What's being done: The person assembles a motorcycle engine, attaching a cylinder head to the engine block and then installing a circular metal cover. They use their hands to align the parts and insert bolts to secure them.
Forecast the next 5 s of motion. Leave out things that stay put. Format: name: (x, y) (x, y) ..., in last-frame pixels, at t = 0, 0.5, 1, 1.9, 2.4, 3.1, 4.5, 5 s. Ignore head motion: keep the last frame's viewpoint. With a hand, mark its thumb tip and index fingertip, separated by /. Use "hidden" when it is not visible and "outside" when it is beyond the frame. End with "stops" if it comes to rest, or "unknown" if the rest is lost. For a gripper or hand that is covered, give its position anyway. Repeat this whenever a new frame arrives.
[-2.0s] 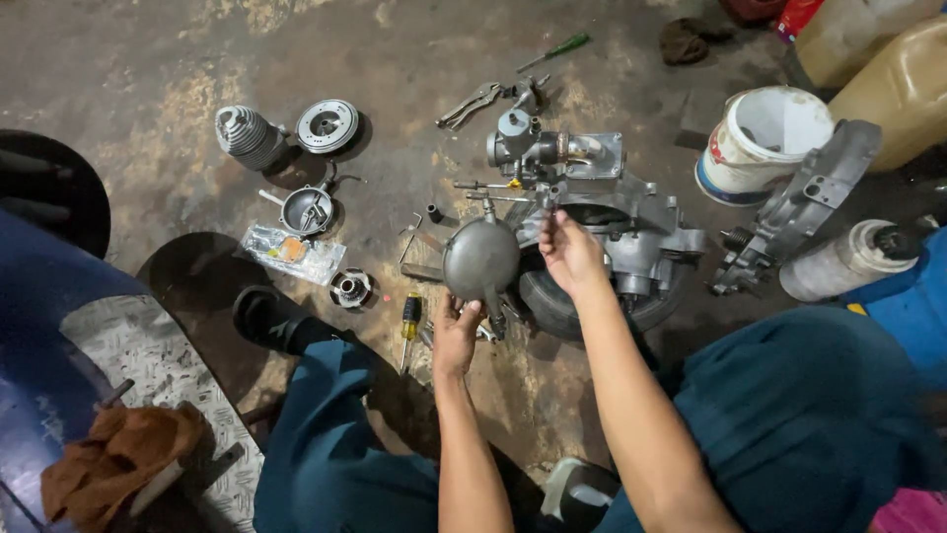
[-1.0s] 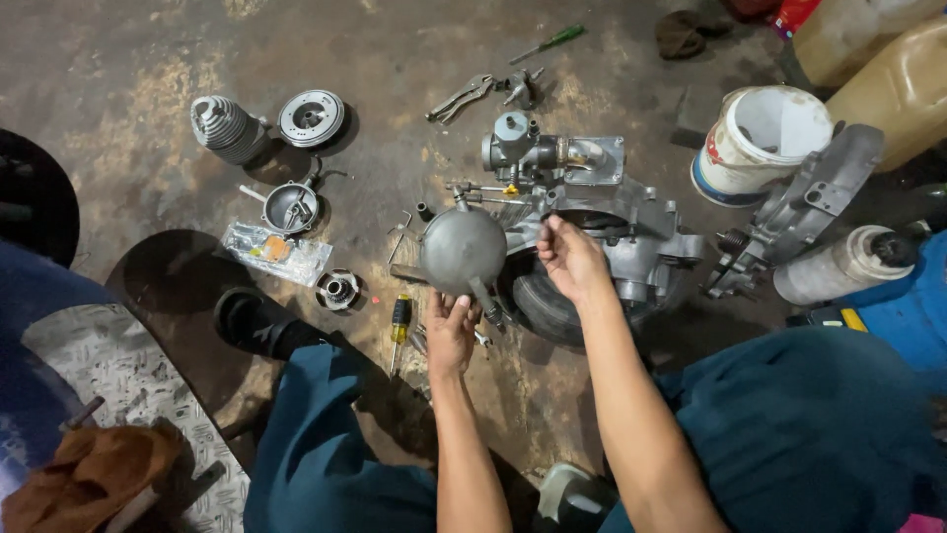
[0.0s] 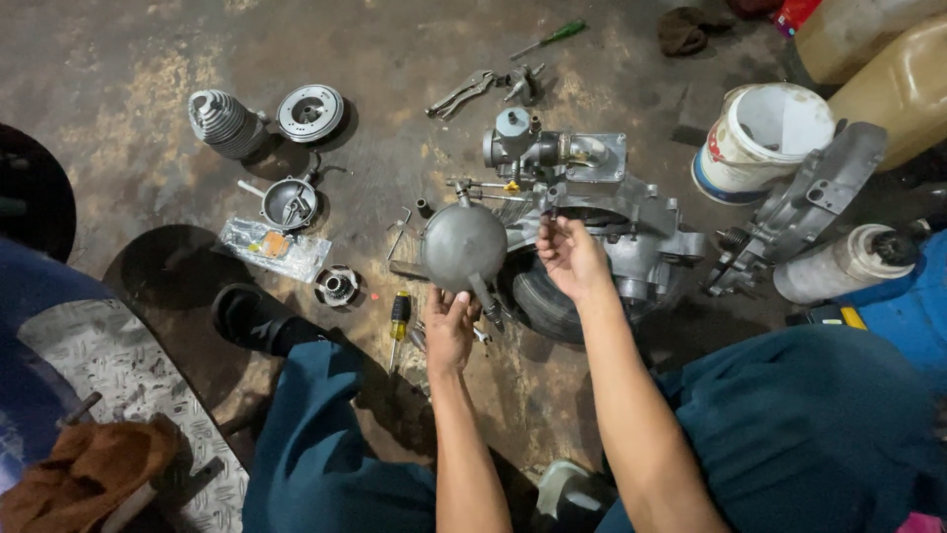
round gray metal engine cover: (465, 246) (464, 245) (468, 246) (468, 246) (470, 247) (471, 248) (481, 261) (485, 268)
left hand: (466, 294)/(447, 269) (469, 294)/(449, 268) (471, 294)/(452, 270) (471, 293)/(451, 269) (470, 293)/(453, 269) (473, 293)/(453, 267) (476, 300)/(462, 270) (480, 305)/(471, 274)
right hand: (560, 216)/(549, 220) (559, 215)/(550, 220) (558, 218)/(550, 220) (560, 222)/(558, 218) (560, 222)/(561, 216) (558, 220)/(560, 215) (486, 242)/(486, 231) (482, 248)/(486, 235)

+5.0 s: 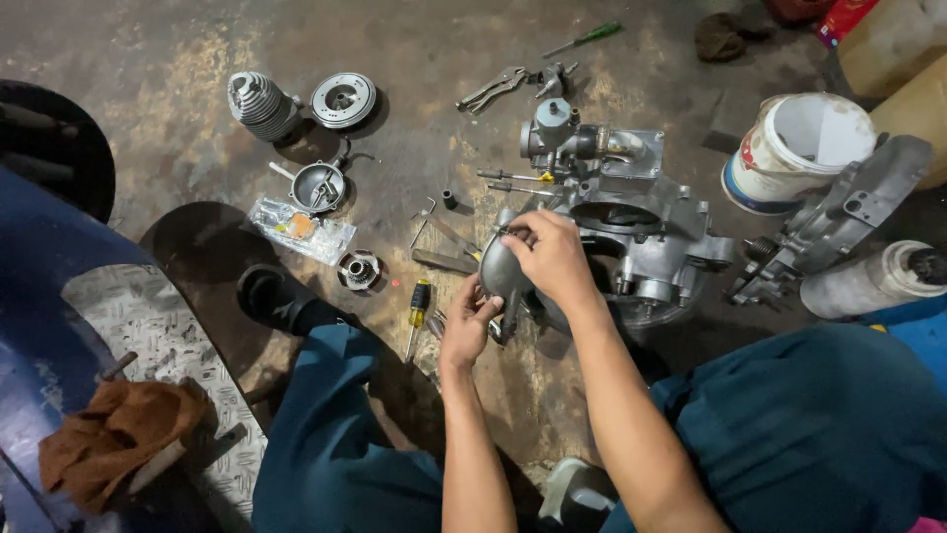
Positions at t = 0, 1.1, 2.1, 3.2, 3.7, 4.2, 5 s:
round gray metal engine cover: (506, 264) (543, 250) stops
left hand: (498, 301)/(491, 269) (527, 295)/(517, 266) (519, 296)/(510, 266) stops
right hand: (505, 243)/(510, 231) (674, 217)/(649, 224) (664, 217)/(648, 225) (663, 217)/(654, 228) stops

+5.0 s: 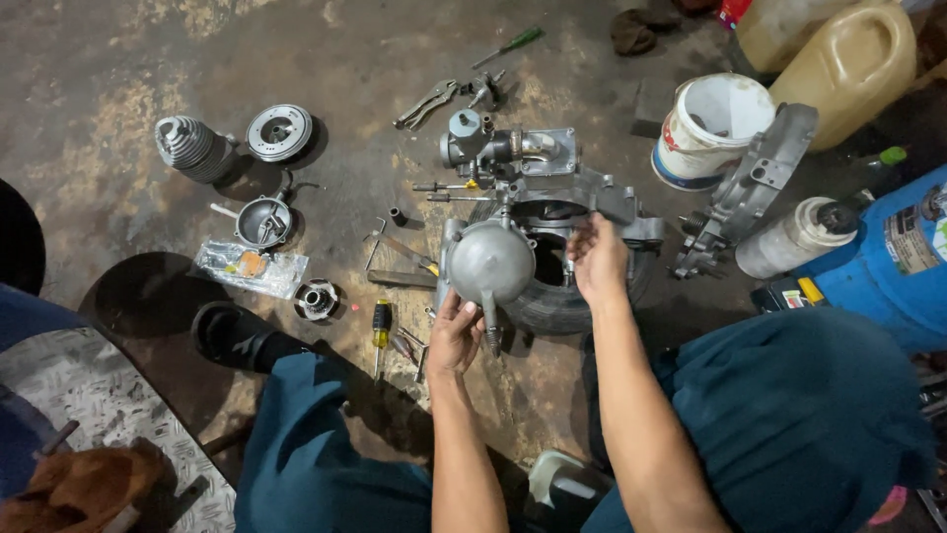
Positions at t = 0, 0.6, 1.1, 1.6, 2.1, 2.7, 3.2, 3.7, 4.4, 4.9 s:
round gray metal engine cover: (491, 264) (491, 263) (492, 263) (492, 263) (494, 263) (498, 261) (522, 258) (545, 250) stops
left hand: (473, 307)/(463, 277) (472, 307)/(462, 278) (472, 306)/(463, 278) (472, 305)/(464, 277) (475, 304)/(464, 273) (477, 304)/(465, 272) (493, 292)/(481, 261) (501, 268)/(504, 274) (498, 235)/(529, 247) (497, 239)/(518, 255)
right hand: (595, 213)/(591, 225) (595, 214)/(590, 223) (594, 219)/(591, 225) (590, 219)/(600, 222) (592, 216)/(604, 213) (572, 223)/(578, 217) (580, 227)/(580, 226) (603, 220)/(604, 223) (594, 224)/(599, 226) (599, 231)/(609, 229)

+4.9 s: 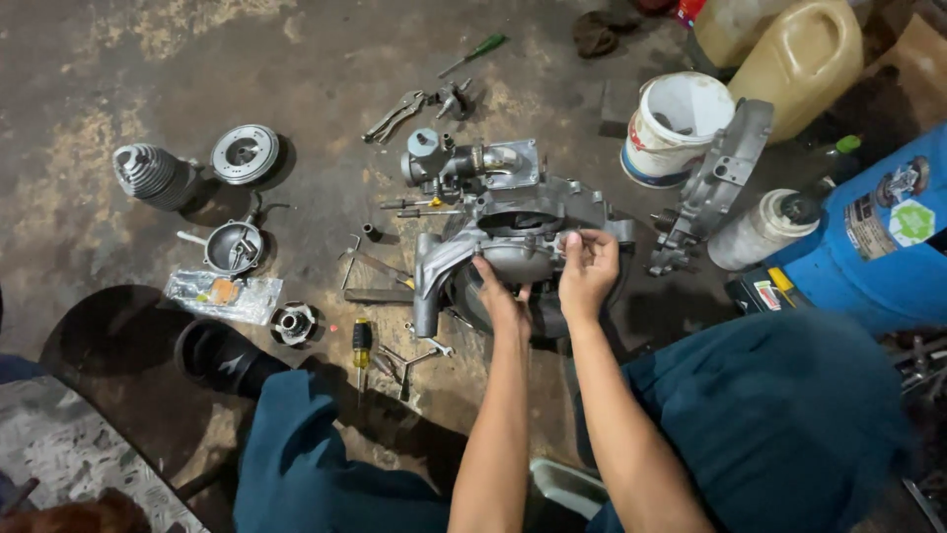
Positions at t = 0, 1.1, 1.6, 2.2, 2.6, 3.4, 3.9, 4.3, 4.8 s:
round gray metal engine cover: (519, 256) (523, 237) stops
left hand: (473, 251)/(497, 264) (482, 238)/(492, 256) (483, 247)/(493, 261) (484, 236)/(487, 252) (486, 240)/(488, 255) (484, 238)/(488, 253) (483, 238)/(485, 254) (483, 238)/(491, 251) (482, 234)/(489, 246)
right hand: (574, 236)/(584, 233) (559, 244)/(567, 237) stops

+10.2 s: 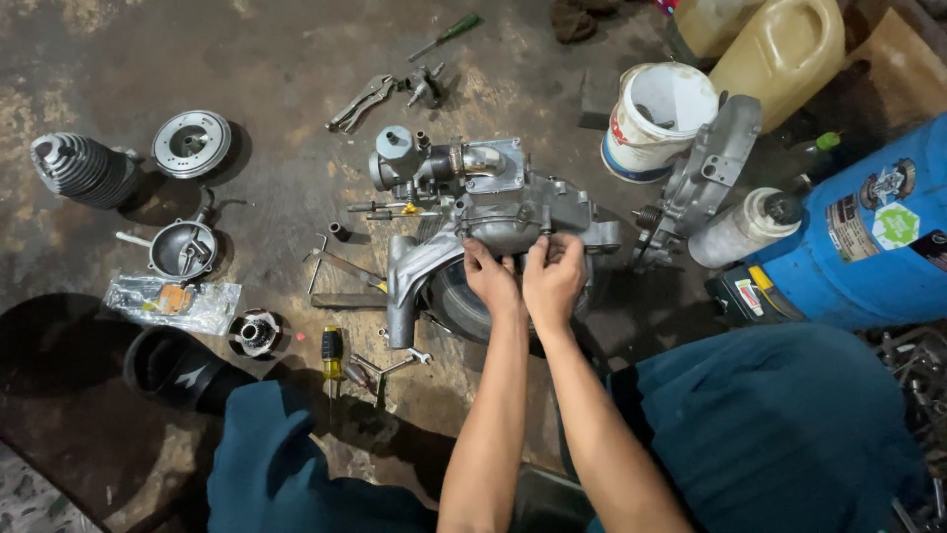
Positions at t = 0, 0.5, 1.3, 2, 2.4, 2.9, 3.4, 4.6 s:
left hand: (466, 235)/(474, 239) (469, 236)/(474, 242) (471, 238)/(477, 241) (469, 238)/(477, 239) (483, 234)/(485, 237) (495, 228)/(493, 227) (484, 241)/(500, 239) (498, 244)/(491, 245)
right hand: (540, 241)/(548, 243) (546, 239)/(548, 242) (550, 237)/(548, 247) (550, 237)/(547, 248) (505, 240)/(509, 236) (483, 243)/(474, 242) (477, 243)/(483, 237) (476, 233)/(491, 246)

